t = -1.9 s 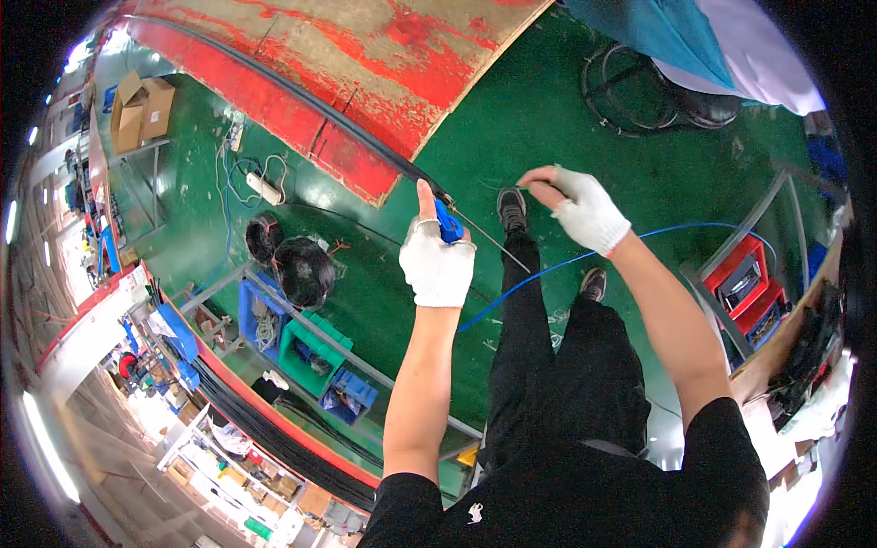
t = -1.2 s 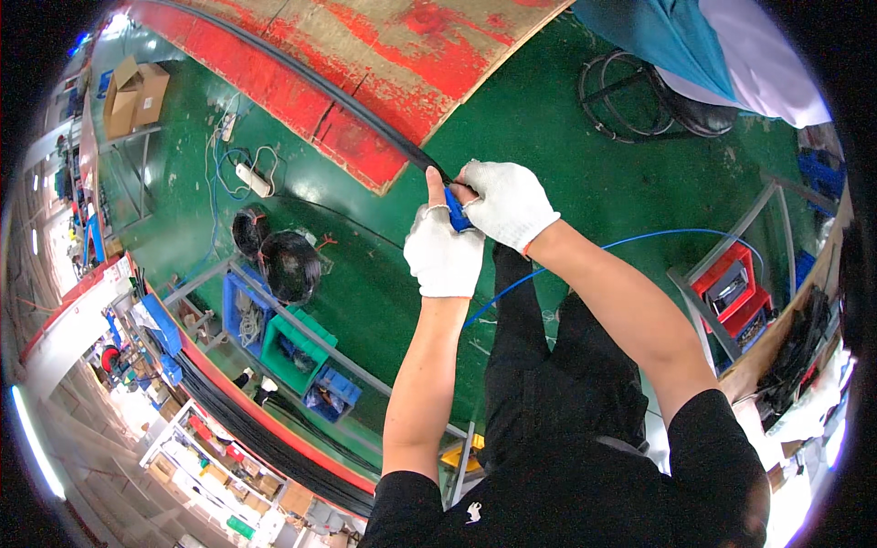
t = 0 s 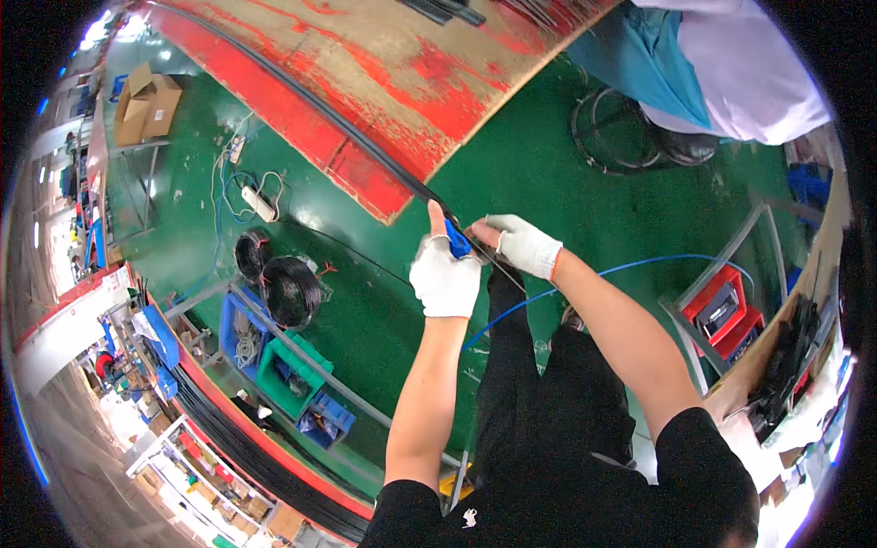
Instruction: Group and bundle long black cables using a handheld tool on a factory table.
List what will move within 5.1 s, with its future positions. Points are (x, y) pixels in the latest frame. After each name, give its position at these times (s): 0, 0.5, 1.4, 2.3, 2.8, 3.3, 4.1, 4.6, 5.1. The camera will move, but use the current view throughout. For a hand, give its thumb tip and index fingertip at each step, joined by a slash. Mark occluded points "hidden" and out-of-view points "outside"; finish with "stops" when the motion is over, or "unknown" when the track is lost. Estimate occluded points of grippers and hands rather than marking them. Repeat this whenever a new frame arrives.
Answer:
blue air blow gun: (458, 241) (456, 238) (470, 239) (574, 317) (554, 281) (545, 271) (479, 205) (465, 178) (478, 167)
long black cable sleeve: (308, 100) (291, 88) (261, 74) (242, 61) (143, 87) (158, 67) (192, 31) (208, 21) (216, 18)
thin steel cable: (500, 267) (499, 272) (610, 354) (613, 357) (580, 335) (575, 318) (517, 273) (500, 236) (513, 220)
left hand: (462, 249)/(426, 201) (459, 249)/(427, 201) (475, 243)/(441, 199) (572, 320)/(580, 285) (553, 297)/(561, 252) (538, 311)/(565, 262) (488, 242)/(503, 200) (470, 216)/(485, 174) (480, 204)/(497, 161)
right hand: (472, 229)/(468, 240) (461, 230)/(463, 239) (470, 221)/(473, 230) (452, 196)/(464, 212) (409, 192)/(422, 214) (428, 188)/(446, 214) (533, 98)/(542, 121) (519, 126)/(528, 142) (523, 132)/(534, 144)

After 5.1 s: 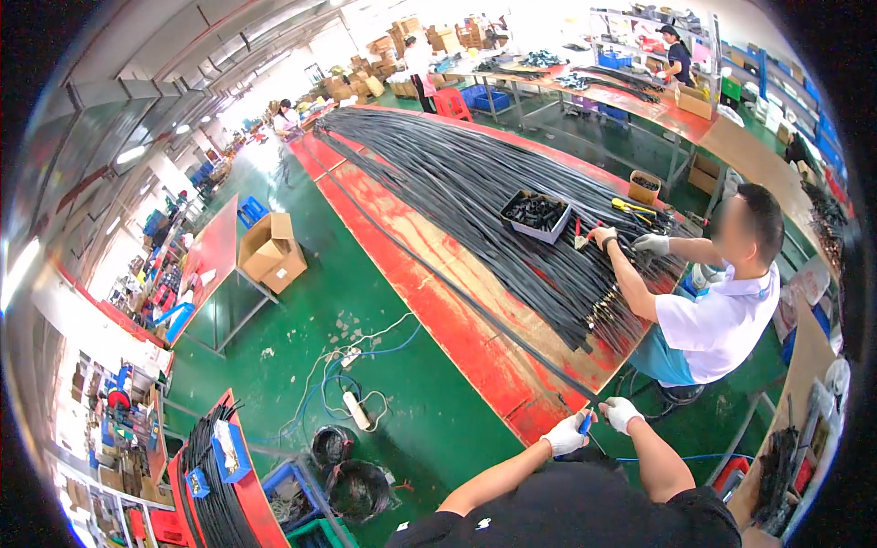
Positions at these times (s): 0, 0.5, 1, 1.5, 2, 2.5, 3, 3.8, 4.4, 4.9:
long black cable sleeve: (445, 281) (460, 296) (458, 287) (460, 282) (480, 230) (479, 239) (504, 247) hidden hidden hidden
long black cable sleeve: hidden hidden hidden hidden hidden hidden hidden hidden (458, 230) (448, 248)
thin steel cable: (598, 447) (599, 449) (600, 452) (602, 447) (605, 443) (608, 439) (631, 451) (624, 445) (604, 429) (605, 437)
left hand: (584, 441)/(593, 422) (583, 440)/(590, 423) (583, 440)/(590, 421) (585, 437)/(591, 418) (588, 434)/(594, 415) (591, 430)/(596, 412) (592, 431)/(594, 414) (592, 428)/(594, 410) (593, 426)/(595, 408) (594, 408)/(599, 414)
right hand: (600, 408)/(603, 413) (598, 405)/(604, 413) (602, 401)/(606, 409) (611, 381)/(614, 392) (608, 312)/(609, 326) (589, 314)/(590, 325) (598, 322)/(602, 329) (565, 338)/(572, 327) (528, 302)/(529, 306) (555, 360)/(556, 364)

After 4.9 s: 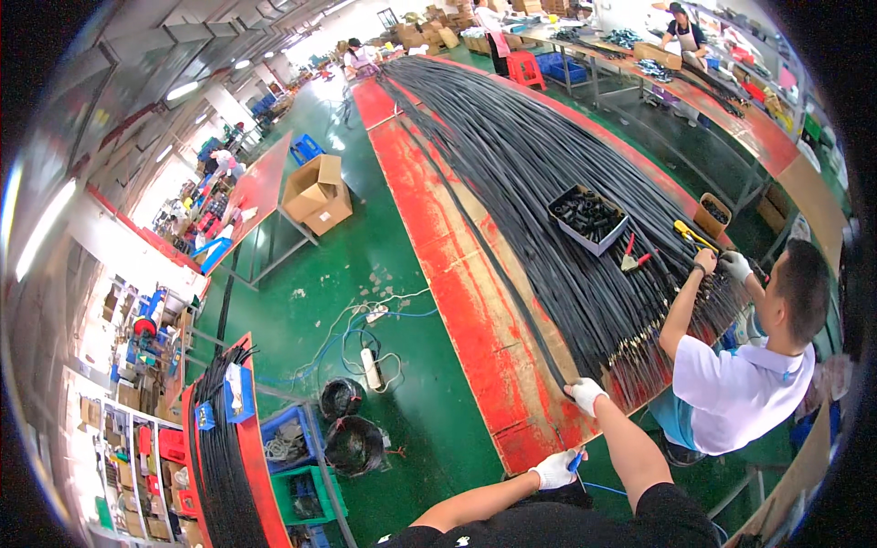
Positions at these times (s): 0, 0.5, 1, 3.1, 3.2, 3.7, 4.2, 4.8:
blue air blow gun: (575, 462) (570, 466) (568, 463) (533, 432) (538, 430) (530, 439) (521, 449) (522, 447)
long black cable sleeve: (480, 240) (469, 256) (471, 263) (474, 271) (478, 271) (463, 280) (452, 278) (451, 276)
thin steel cable: (582, 486) (579, 487) (578, 488) (622, 496) (621, 498) (611, 492) stops
left hand: (582, 455)/(586, 460) (570, 477)/(578, 457) (574, 474)/(579, 457) (564, 425)/(559, 412) (569, 423)/(563, 409) (540, 452)/(533, 439) (521, 457)/(511, 436) (524, 457)/(515, 441)
right hand: (563, 387)/(564, 390) (544, 424)/(549, 427) (550, 402)/(555, 398) (613, 494)/(616, 494) (614, 497)/(617, 495) (604, 492)/(607, 491) stops

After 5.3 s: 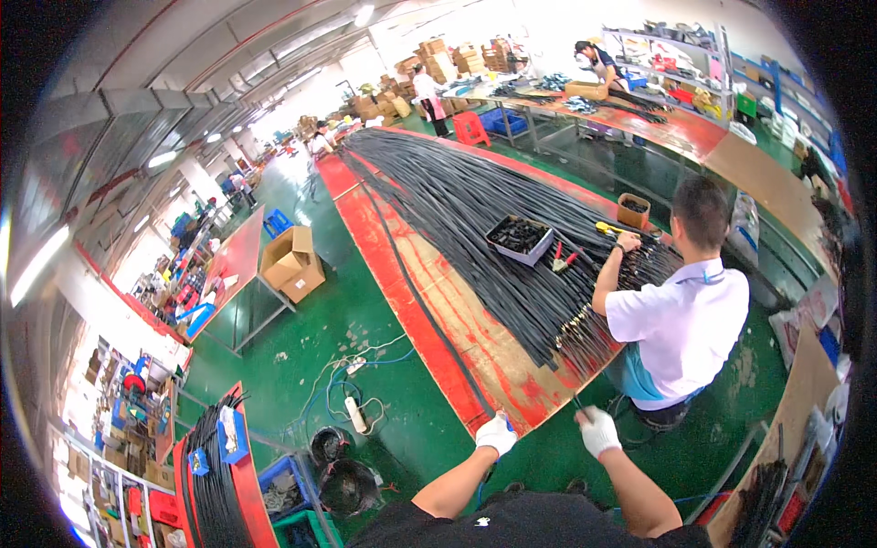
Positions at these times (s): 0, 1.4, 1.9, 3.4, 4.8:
blue air blow gun: (508, 426) (490, 423) (493, 420) (523, 429) (514, 472)
long black cable sleeve: (415, 295) (458, 326) (463, 322) (457, 319) (479, 365)
thin steel cable: (584, 414) (588, 507) (580, 507) (590, 522) (581, 535)
left hand: (510, 432)/(501, 418) (499, 419)/(499, 407) (501, 418)/(503, 402) (524, 436)/(516, 420) (523, 475)/(504, 453)
right hand: (580, 415)/(581, 416) (538, 459)/(537, 461) (531, 457)/(531, 459) (557, 489)/(559, 492) (593, 545)/outside

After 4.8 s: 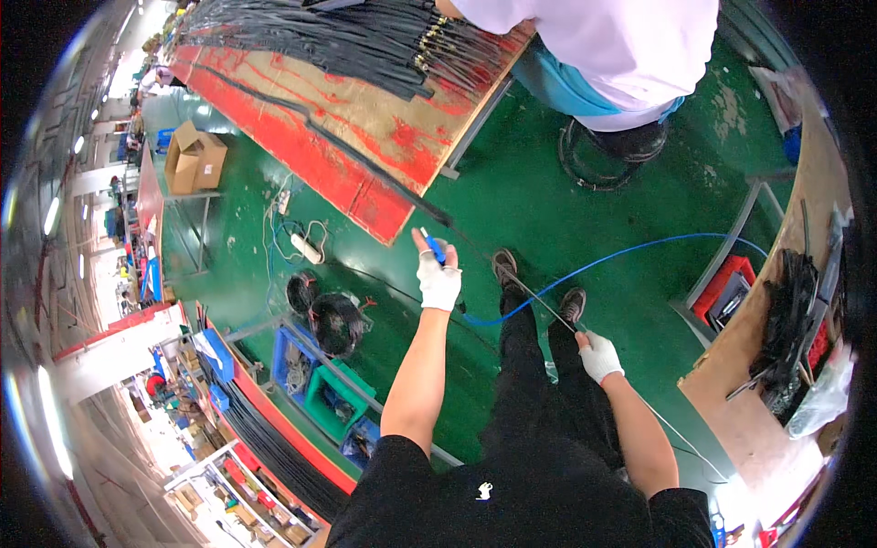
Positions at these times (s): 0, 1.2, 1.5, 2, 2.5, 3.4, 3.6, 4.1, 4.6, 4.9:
blue air blow gun: (436, 251) (456, 226) (456, 225) (443, 223) (439, 225) (447, 229) (445, 238) (467, 250) (461, 256) (473, 257)
long black cable sleeve: (325, 134) (330, 125) (330, 124) (316, 118) (310, 121) (321, 129) (314, 139) (311, 117) (301, 132) (317, 118)
thin steel cable: (562, 319) (555, 313) (557, 314) (553, 310) (553, 317) (550, 313) (578, 344) (610, 384) (613, 394) (619, 402)
left hand: (451, 250)/(411, 229) (468, 239)/(431, 215) (467, 236)/(431, 215) (450, 231)/(414, 200) (446, 236)/(406, 207) (452, 239)/(422, 206) (449, 245)/(421, 216) (467, 255)/(441, 226) (457, 260)/(432, 235) (470, 263)/(446, 236)
right hand: (579, 335)/(582, 343) (566, 321)/(570, 332) (566, 321)/(569, 330) (564, 318)/(570, 330) (565, 324)/(570, 337) (560, 325)/(562, 321) (605, 362)/(609, 367) (640, 415)/(639, 419) (651, 437)/(651, 441) (638, 428)/(638, 428)

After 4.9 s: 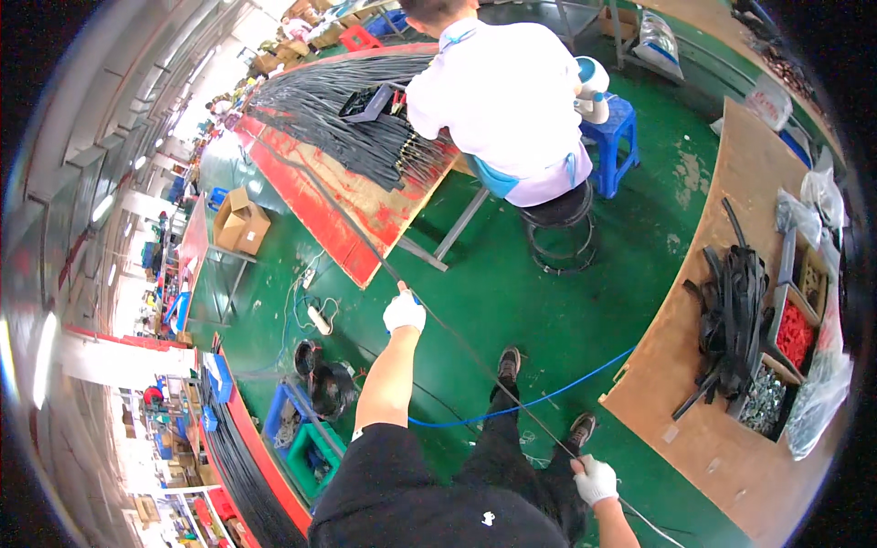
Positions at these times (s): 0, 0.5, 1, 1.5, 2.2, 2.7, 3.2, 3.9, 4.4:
thin steel cable: (555, 437) (557, 440) (559, 434) (564, 444) (577, 441) (582, 451) (581, 468) (542, 420) (537, 421)
left hand: (412, 303)/(399, 284) (407, 303)/(394, 284) (405, 298)/(394, 280) (410, 303)/(396, 285) (425, 313)/(413, 293) (436, 308)/(422, 287) (437, 314)/(425, 290) (433, 312)/(421, 289) (429, 309)/(418, 286)
right hand: (578, 462)/(583, 468) (580, 464)/(584, 467) (595, 466)/(600, 472) (604, 481)/(606, 483) (619, 480)/(622, 486) (619, 490)/(619, 495) (611, 501)/(611, 504) (566, 447)/(569, 453) (587, 487)/(588, 494)

